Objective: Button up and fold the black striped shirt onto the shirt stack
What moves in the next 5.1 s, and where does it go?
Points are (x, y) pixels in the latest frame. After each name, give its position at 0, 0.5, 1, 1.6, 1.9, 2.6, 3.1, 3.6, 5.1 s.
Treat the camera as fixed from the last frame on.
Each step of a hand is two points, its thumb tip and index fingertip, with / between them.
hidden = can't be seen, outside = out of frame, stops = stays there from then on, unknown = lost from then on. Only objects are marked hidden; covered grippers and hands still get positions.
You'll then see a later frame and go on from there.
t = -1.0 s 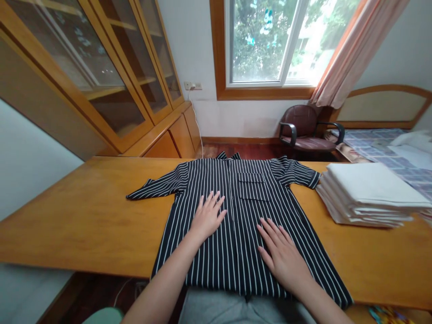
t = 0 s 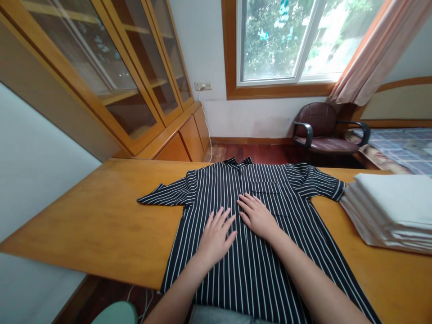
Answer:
black striped shirt: (241, 227) (243, 227) (244, 227) (248, 228) (248, 229) (249, 229) (249, 228) stops
left hand: (234, 230)/(236, 215) (157, 200)/(159, 188) (159, 188)/(162, 183) (213, 191)/(216, 188) (227, 210)/(232, 209) (238, 210)/(239, 211) (247, 197)/(248, 199) (249, 199)/(246, 199) (245, 196)/(243, 198)
right hand: (242, 213)/(237, 202) (244, 212)/(238, 204) (245, 211)/(239, 204) (247, 211)/(239, 204) (250, 207)/(242, 202) (254, 203)/(247, 202) (250, 203)/(251, 202) (251, 202)/(248, 203) (256, 198)/(254, 201)

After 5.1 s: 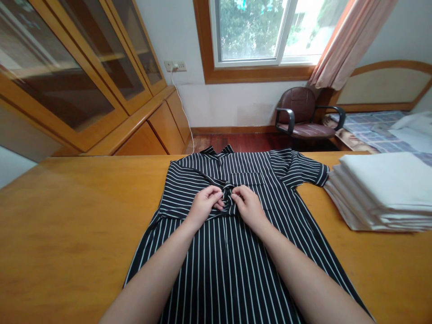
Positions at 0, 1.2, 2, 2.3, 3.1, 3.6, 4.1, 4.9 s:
right hand: (235, 194)/(233, 197) (235, 194)/(232, 186) (234, 195)/(231, 190) (234, 195)/(232, 193) (234, 195)/(232, 195) (235, 192)/(232, 191) (294, 173)/(293, 169) (297, 178)/(295, 177)

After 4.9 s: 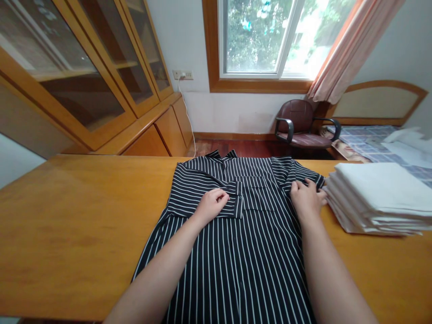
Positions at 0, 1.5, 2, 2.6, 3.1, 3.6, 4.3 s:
left hand: (227, 196)/(229, 202) (227, 196)/(229, 202) (227, 196)/(229, 202) (228, 194)/(231, 192) (231, 203)/(234, 198) stops
right hand: (296, 183)/(295, 182) (266, 188)/(259, 179) (244, 200)/(241, 193) (252, 203)/(243, 205) (240, 206)/(243, 211) (235, 211)/(239, 211) (240, 202)/(237, 196)

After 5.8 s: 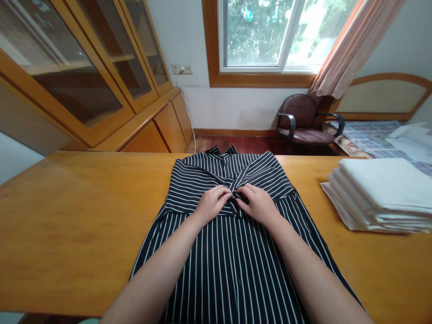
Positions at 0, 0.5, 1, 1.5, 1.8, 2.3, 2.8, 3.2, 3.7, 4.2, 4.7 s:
left hand: (230, 195)/(232, 197) (227, 192)/(230, 196) (226, 192)/(228, 196) (226, 192)/(229, 196) (228, 193)/(230, 197) (231, 196)/(231, 197) (229, 193)/(227, 199) (228, 193)/(227, 199) (228, 193)/(228, 199) (227, 192)/(227, 198) (224, 186)/(223, 190)
right hand: (239, 199)/(237, 194) (238, 198)/(234, 199) (237, 199)/(234, 200) (236, 200)/(232, 201) (236, 201)/(231, 201) (238, 198)/(234, 197) (236, 200)/(232, 198) (236, 200)/(231, 200) stops

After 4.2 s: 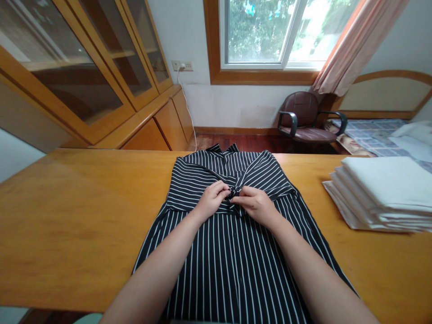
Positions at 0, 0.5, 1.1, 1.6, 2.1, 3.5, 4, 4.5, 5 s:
black striped shirt: (234, 226) (234, 226) (234, 225) (234, 226) (234, 226) (227, 229) (213, 226) (209, 227) (209, 228)
left hand: (229, 190)/(228, 196) (225, 184)/(225, 188) (227, 185)/(226, 188) (227, 185)/(225, 188) (227, 186)/(226, 184) (190, 180)/(193, 177) (203, 198)/(206, 186) (198, 193)/(200, 196) (199, 194)/(199, 197)
right hand: (238, 200)/(231, 202) (238, 201)/(233, 200) (239, 201)/(231, 196) (235, 202)/(231, 201) (239, 203)/(236, 201) (308, 187)/(308, 187) (303, 193)/(307, 182) (258, 205)/(249, 199) (227, 215)/(227, 217)

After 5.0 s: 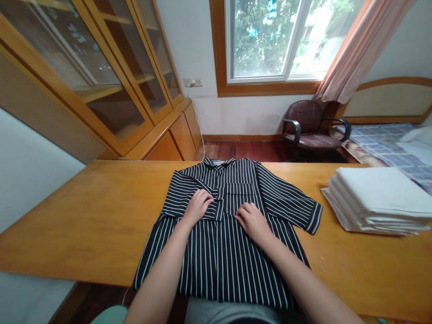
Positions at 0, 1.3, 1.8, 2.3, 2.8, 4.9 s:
black striped shirt: (221, 227) (223, 228) (225, 229) (226, 230) (227, 230) (186, 184)
left hand: (213, 198)/(213, 201) (214, 210)/(218, 200) (213, 210)/(216, 207) (214, 200)/(217, 201) (228, 204)/(228, 205) (165, 172)/(168, 168)
right hand: (237, 216)/(237, 218) (248, 209)/(247, 211) (262, 207)/(262, 208) (247, 201)/(245, 199) (237, 210)/(233, 204) (252, 197)/(251, 193)

